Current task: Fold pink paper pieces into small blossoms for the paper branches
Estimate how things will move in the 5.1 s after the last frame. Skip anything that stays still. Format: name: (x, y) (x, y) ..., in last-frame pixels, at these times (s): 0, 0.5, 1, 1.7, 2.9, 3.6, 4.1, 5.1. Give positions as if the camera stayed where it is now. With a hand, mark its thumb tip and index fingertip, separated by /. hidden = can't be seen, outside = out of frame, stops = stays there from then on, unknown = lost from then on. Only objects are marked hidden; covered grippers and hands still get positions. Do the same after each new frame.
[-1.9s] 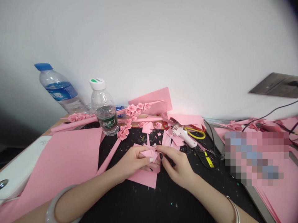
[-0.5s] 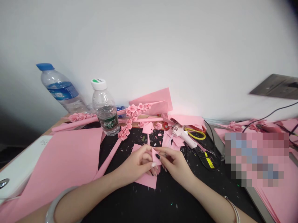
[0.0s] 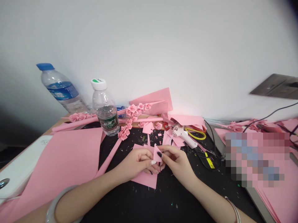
small folded pink paper piece: (157, 155) (158, 155) (156, 158) (153, 154) (156, 164) stops
left hand: (157, 161)/(155, 164) (158, 162)/(158, 165) (158, 161)/(154, 166) (156, 157)/(156, 163) (156, 164)/(158, 170) (156, 163)/(158, 171) (156, 163)/(158, 172) (157, 163)/(159, 173)
right hand: (160, 153)/(156, 150) (161, 153)/(159, 150) (163, 156)/(155, 153) (163, 163)/(150, 152) (157, 158)/(161, 164) (157, 158)/(161, 165) (157, 160)/(161, 169) (159, 156)/(167, 170)

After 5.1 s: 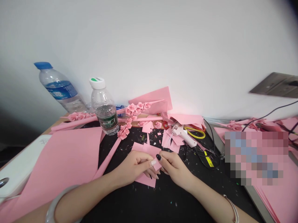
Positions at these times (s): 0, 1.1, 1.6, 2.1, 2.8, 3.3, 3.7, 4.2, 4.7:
small folded pink paper piece: (157, 164) (154, 156) (154, 156) (153, 155) (154, 154) (151, 153) (151, 152) (154, 159) (154, 161)
left hand: (156, 161)/(159, 172) (156, 158)/(157, 154) (156, 157)/(157, 153) (155, 157)/(156, 153) (155, 155)/(159, 153) (153, 152)/(157, 149) (153, 152)/(155, 149) (157, 160)/(158, 152) (157, 165)/(158, 154)
right hand: (159, 155)/(166, 168) (160, 156)/(152, 149) (160, 157)/(153, 149) (161, 157)/(154, 148) (160, 155)/(156, 155) (160, 159)/(152, 152) (162, 162)/(150, 149) (161, 155)/(162, 160) (158, 157)/(160, 168)

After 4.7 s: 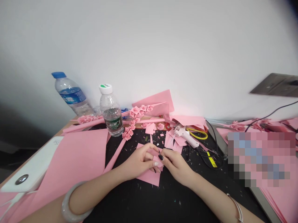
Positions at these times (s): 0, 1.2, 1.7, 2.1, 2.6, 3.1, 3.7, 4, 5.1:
small folded pink paper piece: (158, 160) (156, 154) (155, 153) (156, 153) (159, 151) (158, 157) stops
left hand: (160, 163)/(161, 154) (154, 153)/(158, 149) (151, 152)/(158, 147) (150, 151)/(157, 149) (153, 147)/(157, 149) (157, 153)/(158, 166) (157, 153)/(159, 162) (157, 153)/(158, 163) (157, 156)/(156, 166)
right hand: (161, 156)/(163, 167) (162, 156)/(154, 152) (161, 157)/(154, 157) (161, 157)/(154, 158) (163, 151)/(158, 152) (161, 154)/(156, 154) (161, 155)/(157, 155) (162, 156)/(163, 163) (164, 153)/(166, 160)

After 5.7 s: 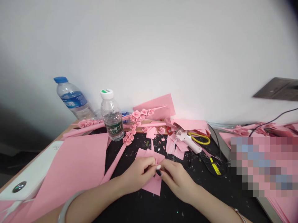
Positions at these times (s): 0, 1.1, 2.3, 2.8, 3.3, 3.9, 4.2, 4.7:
small folded pink paper piece: (157, 166) (158, 160) (159, 160) (159, 165) (159, 163) (156, 159) (156, 159) (159, 169)
left hand: (156, 165)/(148, 172) (158, 160)/(162, 167) (159, 162)/(165, 164) (161, 164)/(165, 169) (160, 161)/(165, 161) (158, 158)/(162, 155) (158, 159)/(162, 155) (163, 170)/(163, 175)
right hand: (161, 171)/(163, 175) (166, 161)/(164, 162) (167, 160)/(160, 155) (165, 162)/(159, 160) (166, 161)/(161, 160) (166, 170)/(156, 156) (168, 167)/(158, 155) (165, 165)/(169, 176)

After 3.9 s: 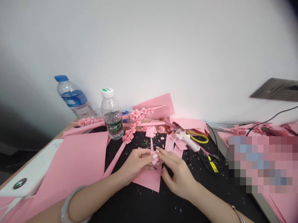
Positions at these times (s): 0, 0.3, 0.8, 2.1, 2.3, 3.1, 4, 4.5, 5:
small folded pink paper piece: (155, 157) (155, 157) (158, 166) (157, 156) (158, 156) (157, 158) (157, 159) stops
left hand: (157, 155)/(160, 153) (157, 156)/(160, 153) (162, 168)/(162, 172) (152, 155)/(155, 154) (153, 156)/(157, 154) (155, 161)/(160, 155) (154, 163)/(159, 154) (153, 164)/(159, 156) (152, 162)/(161, 156)
right hand: (165, 168)/(155, 154) (166, 165)/(157, 153) (164, 163)/(168, 173) (163, 157)/(157, 155) (163, 157)/(157, 153) (161, 164)/(157, 166) (160, 165)/(156, 165) (161, 166)/(155, 166) (160, 168)/(155, 167)

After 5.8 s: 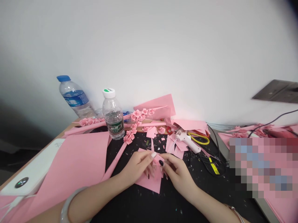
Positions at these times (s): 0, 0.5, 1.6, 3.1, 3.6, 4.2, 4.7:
small folded pink paper piece: (158, 160) (158, 162) (159, 161) (159, 160) (159, 162) (159, 166) (160, 169)
left hand: (155, 154)/(159, 164) (158, 159)/(159, 172) (160, 161)/(162, 171) (159, 161)/(163, 163) (160, 163)/(164, 168) (160, 162)/(163, 172) (162, 169)/(156, 177)
right hand: (162, 162)/(156, 159) (162, 161)/(155, 158) (162, 159)/(165, 168) (163, 163)/(159, 156) (165, 162)/(164, 166) (164, 160)/(166, 164) (163, 162)/(167, 167)

